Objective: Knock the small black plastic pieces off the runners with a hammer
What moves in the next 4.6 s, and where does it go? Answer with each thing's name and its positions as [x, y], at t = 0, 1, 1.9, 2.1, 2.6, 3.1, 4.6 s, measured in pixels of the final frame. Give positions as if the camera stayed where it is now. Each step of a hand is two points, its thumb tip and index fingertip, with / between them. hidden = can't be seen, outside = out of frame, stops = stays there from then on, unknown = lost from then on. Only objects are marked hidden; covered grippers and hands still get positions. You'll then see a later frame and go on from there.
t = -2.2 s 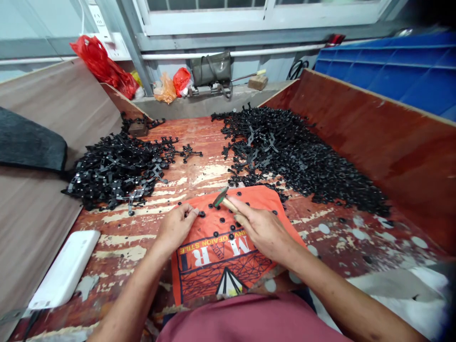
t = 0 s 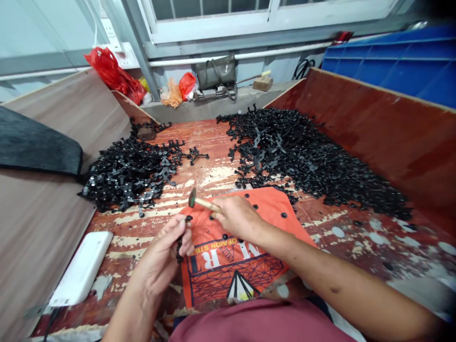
green-headed hammer with wooden handle: [205, 204] [249, 214] [253, 226] [254, 227] [244, 236] [252, 231] [262, 226]
black plastic cross-shaped runner: [181, 239] [194, 222] [208, 235] [209, 237] [211, 235] [209, 238] [203, 235]
left hand: [188, 221]/[189, 226] [203, 218]/[199, 230] [220, 232]/[216, 245] [221, 232]/[216, 244] [221, 233]/[218, 246] [218, 233]/[214, 243] [215, 230]/[209, 243]
right hand: [216, 214]/[217, 215] [256, 224]/[243, 210] [261, 236]/[247, 222] [261, 236]/[248, 221] [255, 245]/[241, 229] [263, 242]/[244, 222] [267, 235]/[252, 214]

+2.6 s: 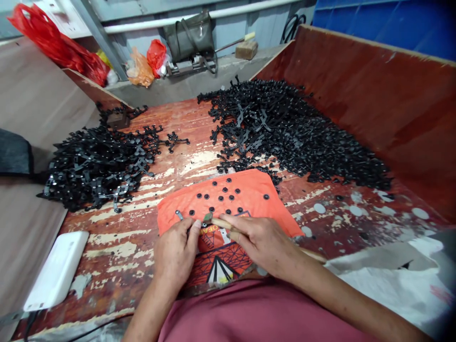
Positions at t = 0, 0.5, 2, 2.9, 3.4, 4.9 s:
green-headed hammer with wooden handle: [222, 223] [226, 218] [236, 213] [247, 226] [244, 222] [235, 210]
black plastic cross-shaped runner: [189, 225] [187, 228] [179, 227] [170, 256] [163, 214] hidden
left hand: [198, 223]/[197, 235] [196, 222]/[193, 233] [191, 220]/[186, 234] [176, 238]/[179, 248] [158, 192]/[158, 211] unknown
right hand: [232, 231]/[218, 216] [236, 228]/[218, 210] [241, 221]/[227, 200] [249, 235]/[236, 219] [243, 231]/[234, 216] [242, 220]/[229, 204]

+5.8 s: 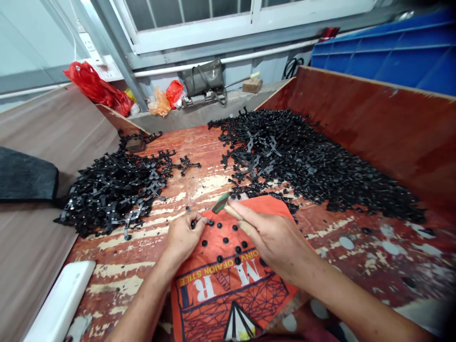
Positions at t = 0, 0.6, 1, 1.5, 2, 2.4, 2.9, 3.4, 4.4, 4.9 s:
green-headed hammer with wooden handle: [232, 212] [222, 222] [226, 213] [258, 248] [257, 257] [255, 257] [226, 241] [215, 239] [214, 245] [214, 230]
black plastic cross-shaped runner: [195, 222] [197, 224] [199, 220] [161, 239] [180, 262] [191, 257] [191, 258] [192, 259] stops
left hand: [204, 220]/[201, 230] [204, 220]/[203, 230] [200, 217]/[205, 210] [164, 244]/[163, 249] [189, 249]/[184, 270] [198, 246]/[195, 261] [194, 248]/[189, 262] [196, 245]/[188, 262] [198, 243]/[195, 261] [198, 242]/[195, 262]
right hand: [242, 224]/[226, 205] [235, 231]/[220, 213] [236, 225]/[222, 205] [266, 257]/[247, 236] [266, 267]/[246, 246] [263, 266]/[244, 248] [241, 255]/[222, 231] [228, 253]/[211, 230] [232, 255]/[209, 230] [227, 250]/[210, 227]

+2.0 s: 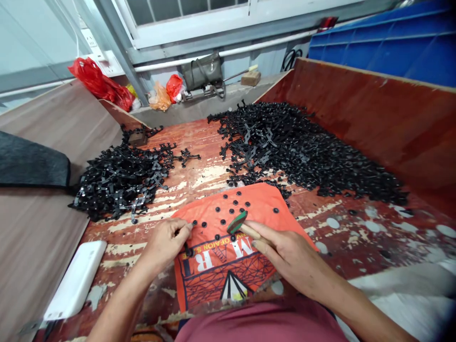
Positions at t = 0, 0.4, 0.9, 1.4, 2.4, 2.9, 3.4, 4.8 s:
green-headed hammer with wooden handle: [249, 231] [248, 231] [222, 218] [212, 217] [211, 222] [212, 210] [220, 222] [258, 241]
black plastic cross-shaped runner: [182, 237] [191, 234] [191, 235] [193, 236] [193, 238] [195, 237] [213, 246] [210, 252]
left hand: [189, 227]/[186, 244] [198, 225]/[195, 238] [195, 227]/[190, 238] [196, 225]/[189, 238] [198, 223]/[195, 238] [198, 222]/[195, 239] [214, 232]/[215, 239] [215, 233]/[208, 240]
right hand: [256, 239]/[239, 222] [254, 238]/[238, 225] [235, 228]/[219, 210] [224, 228]/[209, 210] [227, 231]/[208, 210] [223, 226]/[208, 207] [218, 233]/[217, 228] [261, 255]/[252, 247]

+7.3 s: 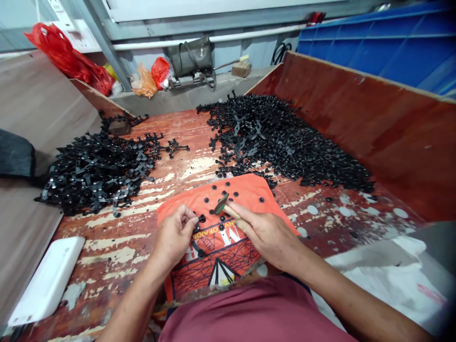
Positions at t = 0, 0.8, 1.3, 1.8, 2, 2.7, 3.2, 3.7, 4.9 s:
green-headed hammer with wooden handle: [231, 212] [229, 210] [218, 209] [217, 208] [218, 207] [210, 220] [229, 195] [251, 203] [241, 211]
black plastic cross-shaped runner: [195, 237] [191, 236] [192, 238] [194, 236] [195, 236] [193, 238] [194, 236] [199, 227] [204, 226]
left hand: [196, 218]/[194, 223] [195, 219]/[190, 224] [195, 220]/[191, 226] [195, 220]/[193, 226] [197, 220]/[195, 226] [194, 222]/[191, 228] [194, 222]/[190, 229] [202, 211]/[195, 215] [207, 210]/[202, 214]
right hand: [240, 220]/[225, 203] [238, 218]/[223, 202] [229, 220]/[214, 199] [228, 218]/[212, 200] [228, 218]/[212, 198] [225, 228]/[208, 210] [230, 208]/[215, 189] [254, 213]/[241, 200] [250, 219]/[234, 204]

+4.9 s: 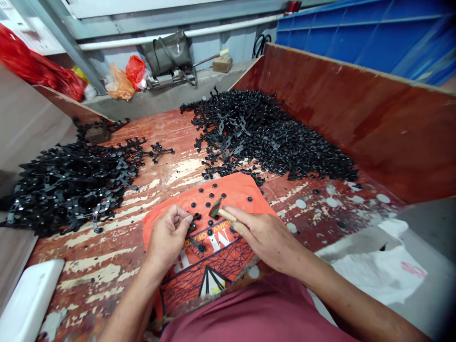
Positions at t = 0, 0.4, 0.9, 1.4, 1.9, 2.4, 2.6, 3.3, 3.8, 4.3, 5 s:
green-headed hammer with wooden handle: [227, 215] [228, 215] [221, 212] [209, 209] [207, 216] [227, 226] [238, 228] [249, 226] [245, 227] [238, 230] [230, 224]
black plastic cross-shaped runner: [191, 234] [192, 233] [193, 235] [192, 236] [193, 235] [214, 266] [212, 261] [190, 233] [198, 236] [200, 236] [200, 240]
left hand: [193, 217]/[188, 221] [193, 216]/[188, 220] [193, 219]/[191, 225] [192, 218]/[190, 225] [192, 219]/[189, 225] [220, 257]/[209, 256] [215, 256]/[211, 235] [200, 230]/[196, 232] [209, 230]/[202, 228] [211, 231]/[204, 232] [207, 228]/[202, 233]
right hand: [236, 223]/[219, 208] [236, 222]/[219, 209] [232, 220]/[214, 206] [217, 220]/[204, 203] [217, 223]/[204, 208] [219, 246]/[221, 244] [227, 247]/[228, 246] [250, 234]/[246, 237] [249, 236]/[241, 234] [245, 238]/[229, 225] [242, 235]/[223, 213]

